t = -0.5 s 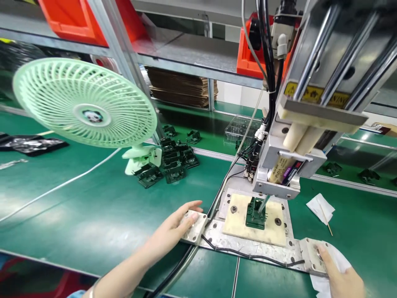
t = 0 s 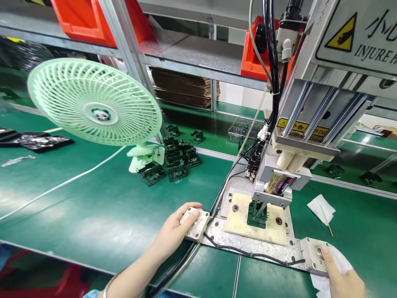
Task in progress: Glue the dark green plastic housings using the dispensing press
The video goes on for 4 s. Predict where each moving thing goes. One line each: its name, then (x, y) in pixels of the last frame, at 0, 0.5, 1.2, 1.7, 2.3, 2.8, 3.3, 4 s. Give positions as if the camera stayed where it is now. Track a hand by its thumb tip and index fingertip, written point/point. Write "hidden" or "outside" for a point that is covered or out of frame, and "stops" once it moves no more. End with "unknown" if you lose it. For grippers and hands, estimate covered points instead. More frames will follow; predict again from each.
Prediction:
left hand: (201, 207)/(202, 207) (201, 208)/(202, 207) (201, 208)/(202, 207) (200, 209)/(201, 207) (203, 209)/(201, 208) (203, 208)/(200, 207) (205, 208)/(201, 205) (267, 219)/(262, 203)
right hand: (319, 246)/(325, 263) (319, 245)/(324, 262) (318, 246)/(324, 263) (320, 244)/(323, 261) (321, 244)/(323, 252) (322, 245)/(324, 250) (322, 246)/(326, 250) (321, 245)/(323, 248)

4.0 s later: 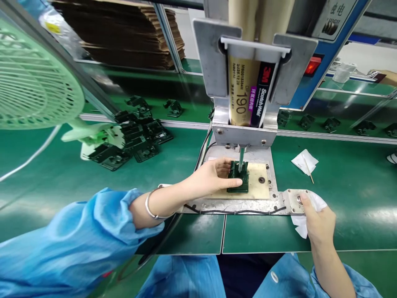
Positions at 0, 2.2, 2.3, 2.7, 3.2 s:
dark green plastic housing: (238, 177) (212, 110) (212, 110) (212, 110) hidden
dark green plastic housing: (173, 108) (173, 108) (173, 108) (183, 131) (209, 192)
white wiping cloth: (308, 212) hidden hidden hidden (311, 222)

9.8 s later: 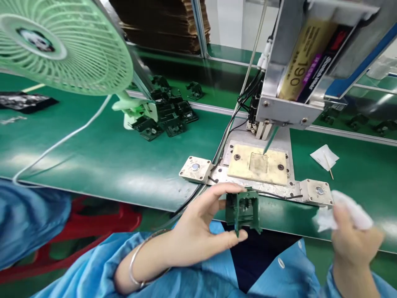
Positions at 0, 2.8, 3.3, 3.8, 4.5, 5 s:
dark green plastic housing: (244, 212) (225, 87) (235, 93) stops
dark green plastic housing: (194, 90) (194, 90) (202, 108) (215, 138) (257, 157) (256, 162)
white wiping cloth: (344, 212) hidden hidden (333, 219) (332, 218) (321, 204)
left hand: (243, 233)/(243, 192) (231, 85)/(227, 82) unknown

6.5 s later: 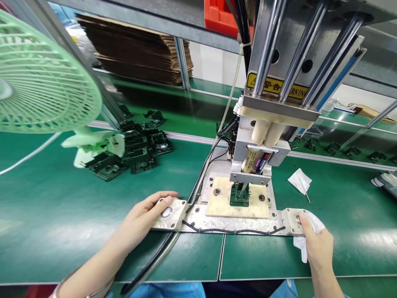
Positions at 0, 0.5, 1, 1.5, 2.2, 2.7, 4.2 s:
dark green plastic housing: (239, 195) (239, 195) (239, 195) (239, 195) (239, 195) (241, 191) (232, 294)
white wiping cloth: (308, 233) (309, 234) (310, 235) (309, 233) (308, 233) (309, 232) outside
left hand: (177, 196)/(178, 197) (178, 195)/(178, 197) (177, 198)/(178, 198) (178, 197)/(178, 197) (185, 200)/(184, 185) (246, 200)/(243, 181) outside/(237, 261)
right hand: (299, 213)/(301, 216) (300, 213)/(301, 217) (300, 214)/(306, 229) (301, 214)/(302, 216) (299, 214)/(301, 215) (300, 213)/(300, 213) outside

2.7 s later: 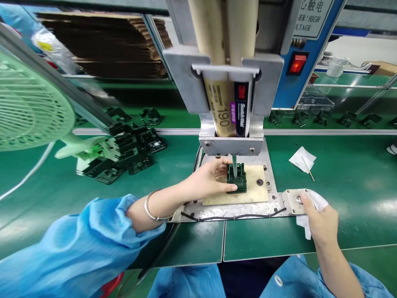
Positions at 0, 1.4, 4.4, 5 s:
dark green plastic housing: (236, 178) (214, 289) (190, 111) (190, 111)
dark green plastic housing: (151, 117) (151, 117) (175, 201) (234, 178)
white wiping cloth: (312, 210) outside (318, 219) (318, 219)
left hand: (239, 188)/(237, 168) outside/(214, 259) (187, 198)/(191, 185) (244, 190)/(240, 169)
right hand: (301, 193)/(303, 192) outside (315, 205)/(317, 214) (316, 204)/(316, 203)

